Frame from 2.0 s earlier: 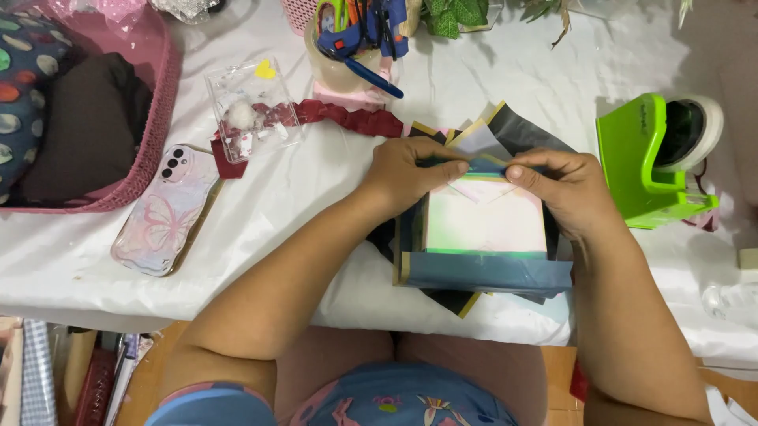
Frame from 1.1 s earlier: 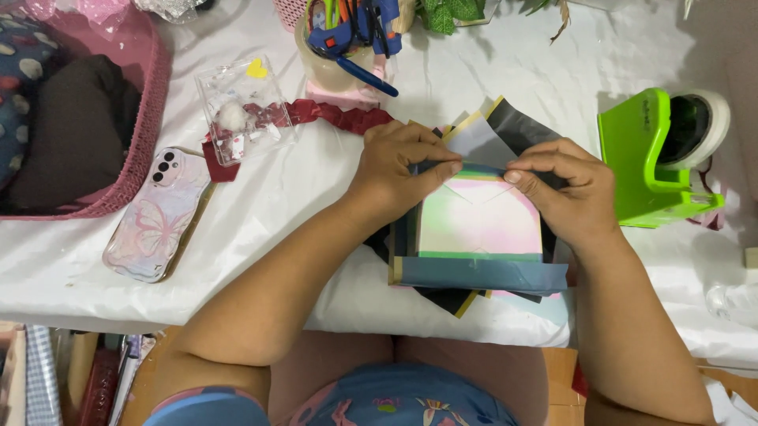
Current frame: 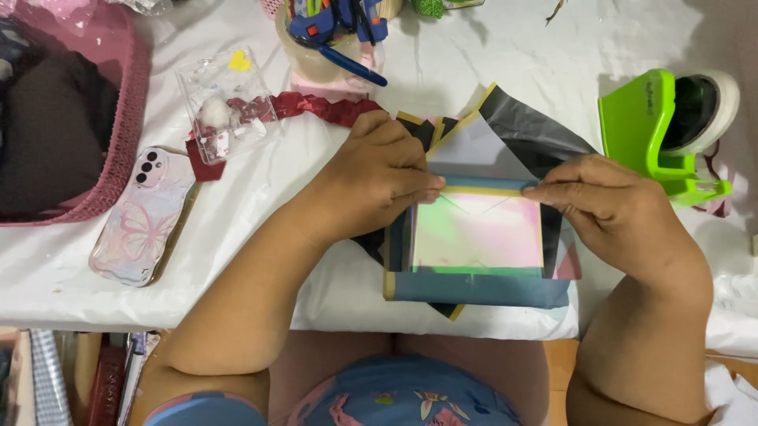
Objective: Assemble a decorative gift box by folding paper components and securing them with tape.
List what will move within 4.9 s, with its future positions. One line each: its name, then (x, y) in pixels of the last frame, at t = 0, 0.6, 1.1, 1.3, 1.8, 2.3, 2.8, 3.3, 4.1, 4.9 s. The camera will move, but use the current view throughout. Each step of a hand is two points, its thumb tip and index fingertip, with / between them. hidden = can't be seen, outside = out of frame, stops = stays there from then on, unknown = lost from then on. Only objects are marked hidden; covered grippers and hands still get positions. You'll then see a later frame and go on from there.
iridescent gift box with blue gold-edged paper: (476, 240) (476, 245) (489, 232) (492, 227) (502, 223) (504, 218) stops
piece of clear tape: hidden hidden hidden hidden hidden (731, 158) (694, 187) (679, 156) hidden hidden
left hand: (437, 186)/(440, 189) (416, 205)/(432, 203) (410, 179)/(433, 192) (402, 181)/(437, 185) (408, 171)/(445, 182) (408, 176)/(445, 180) (409, 176)/(446, 180) (409, 180)/(441, 186) (417, 181)/(441, 187) (436, 187)/(440, 190)
right hand: (559, 195)/(529, 194) (567, 208)/(524, 200) (739, 151)/(752, 126) (722, 151)/(721, 162) (736, 137)/(730, 146) (756, 138)/(748, 154) (719, 169)/(723, 178) (686, 145)/(692, 154) (499, 170)/(519, 130) (636, 154)/(648, 145)

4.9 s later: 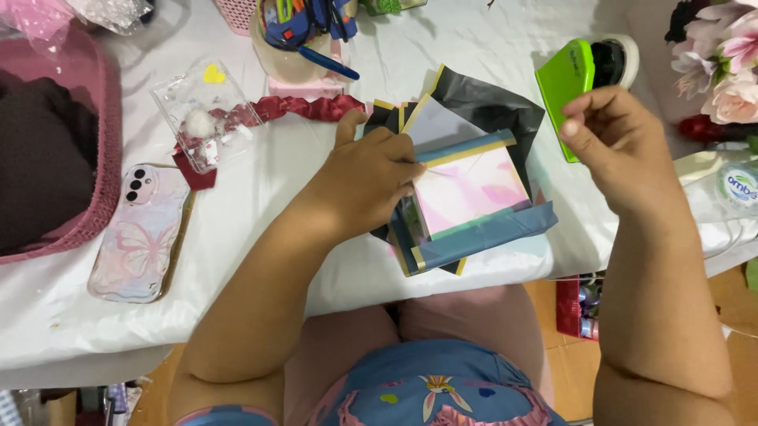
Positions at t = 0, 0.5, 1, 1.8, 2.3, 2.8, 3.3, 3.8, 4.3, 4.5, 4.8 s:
iridescent gift box with blue gold-edged paper: (471, 199) (469, 203) (464, 207) (543, 133) (435, 185) (442, 187) (441, 187) (440, 185) (436, 179) stops
left hand: (404, 181)/(408, 183) (408, 201)/(417, 179) (397, 143)/(420, 158) (449, 228)/(479, 164) (372, 260)/(372, 212) (405, 238)/(409, 217) (398, 248)/(393, 227) (406, 237)/(379, 212) (404, 237)/(377, 208) stops
right hand: (564, 124)/(572, 116) (471, 159)/(485, 103) (512, 291)/(505, 260) (527, 225)/(619, 152) (453, 246)/(501, 181) (524, 226)/(506, 207) (489, 231)/(505, 217) (514, 230)/(526, 199) (488, 217)/(512, 198) (486, 217)/(509, 201) (484, 216)/(505, 217)

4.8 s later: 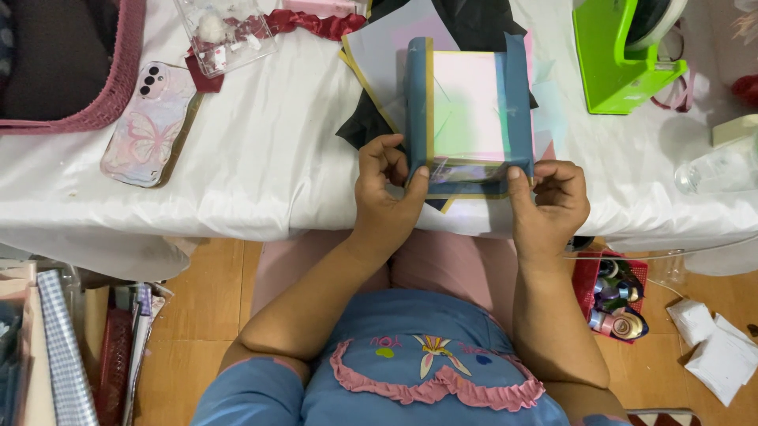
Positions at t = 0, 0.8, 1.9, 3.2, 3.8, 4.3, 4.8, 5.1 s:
left hand: (423, 171)/(400, 140) (419, 169)/(405, 135) (425, 167)/(410, 138) (504, 153)/(517, 160) (504, 158)/(521, 158) (502, 153)/(536, 153) (508, 160)/(517, 160) (507, 160)/(510, 162)
right hand: (515, 166)/(537, 171) (516, 167)/(531, 178) (512, 164)/(517, 174) (517, 171)/(541, 165) (518, 175)/(533, 178) (519, 177)/(536, 177) (524, 170)/(526, 170) (525, 168)/(521, 170)

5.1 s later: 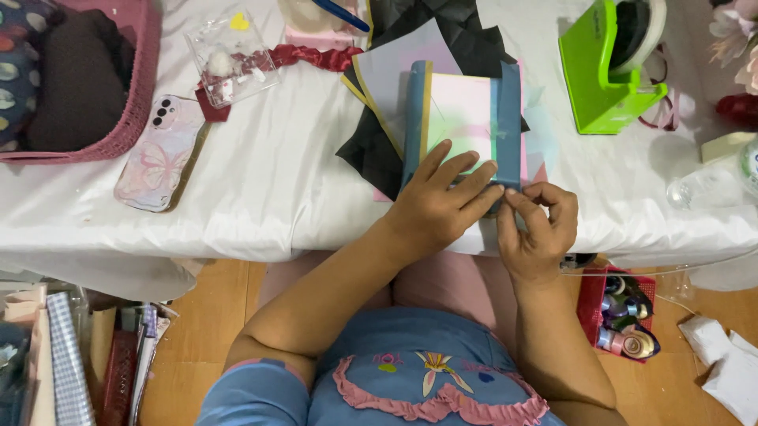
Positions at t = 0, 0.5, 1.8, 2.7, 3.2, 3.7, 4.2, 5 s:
piece of clear tape: hidden hidden hidden hidden hidden hidden (640, 104) (594, 147)
left hand: (494, 183)/(497, 185) (496, 182)/(501, 183) (494, 191)/(491, 185) (490, 172)/(503, 173) stops
right hand: (513, 190)/(509, 192) (514, 189)/(533, 188) (507, 178)/(540, 157) (570, 163)/(591, 153) (672, 68)/(664, 88) (662, 64)/(655, 75) (647, 94)/(648, 105) (595, 150)/(593, 148)

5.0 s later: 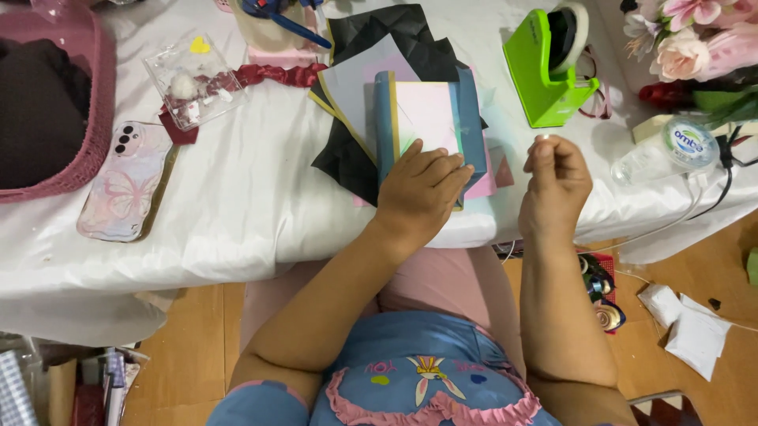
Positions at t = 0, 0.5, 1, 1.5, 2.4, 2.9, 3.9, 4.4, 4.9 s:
iridescent gift box with blue gold-edged paper: (429, 133) (431, 130) (431, 129) (431, 129) (430, 128) (422, 144) (410, 141) (413, 142) (413, 135)
piece of clear tape: (542, 138) (489, 183) (481, 183) (476, 187) hidden hidden hidden hidden hidden
left hand: (465, 173)/(467, 167) (470, 175)/(471, 165) (471, 178)/(472, 169) (469, 177)/(471, 168) (466, 173)/(468, 168) (395, 185)/(399, 164) (385, 206)/(372, 162) (372, 199)/(373, 156) (375, 184)/(388, 177)
right hand: (543, 141)/(542, 140) (490, 178)/(522, 153) (484, 175)/(509, 160) (476, 177)/(500, 160) (477, 174)/(479, 164) (480, 191)/(506, 167) (397, 213)/(391, 191) (386, 203)/(395, 191) (371, 200)/(404, 188)

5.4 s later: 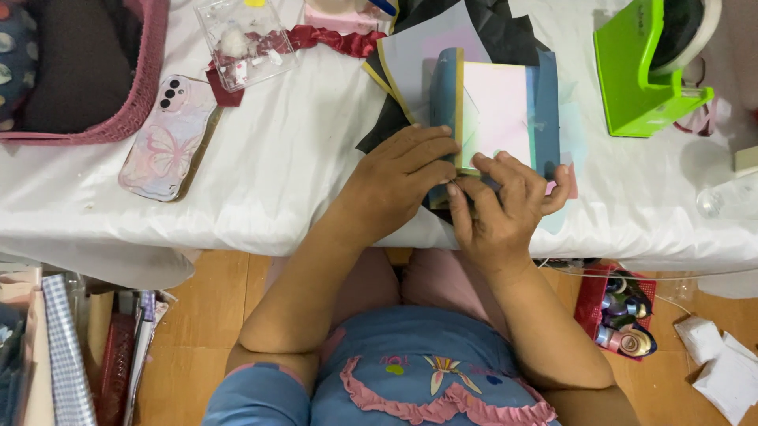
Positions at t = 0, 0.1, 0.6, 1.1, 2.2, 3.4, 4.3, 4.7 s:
iridescent gift box with blue gold-edged paper: (494, 121) (494, 121) (495, 120) (495, 119) (499, 130) (515, 132) (506, 129) (502, 126)
piece of clear tape: hidden hidden hidden hidden hidden (677, 103) (522, 167) (471, 164)
right hand: (452, 182)/(464, 185) (454, 182)/(464, 186) (446, 187)/(468, 183) (452, 181)/(465, 188) (540, 186)/(568, 182) (704, 101)/(692, 99) (527, 171)/(532, 158) (471, 167)/(499, 132)

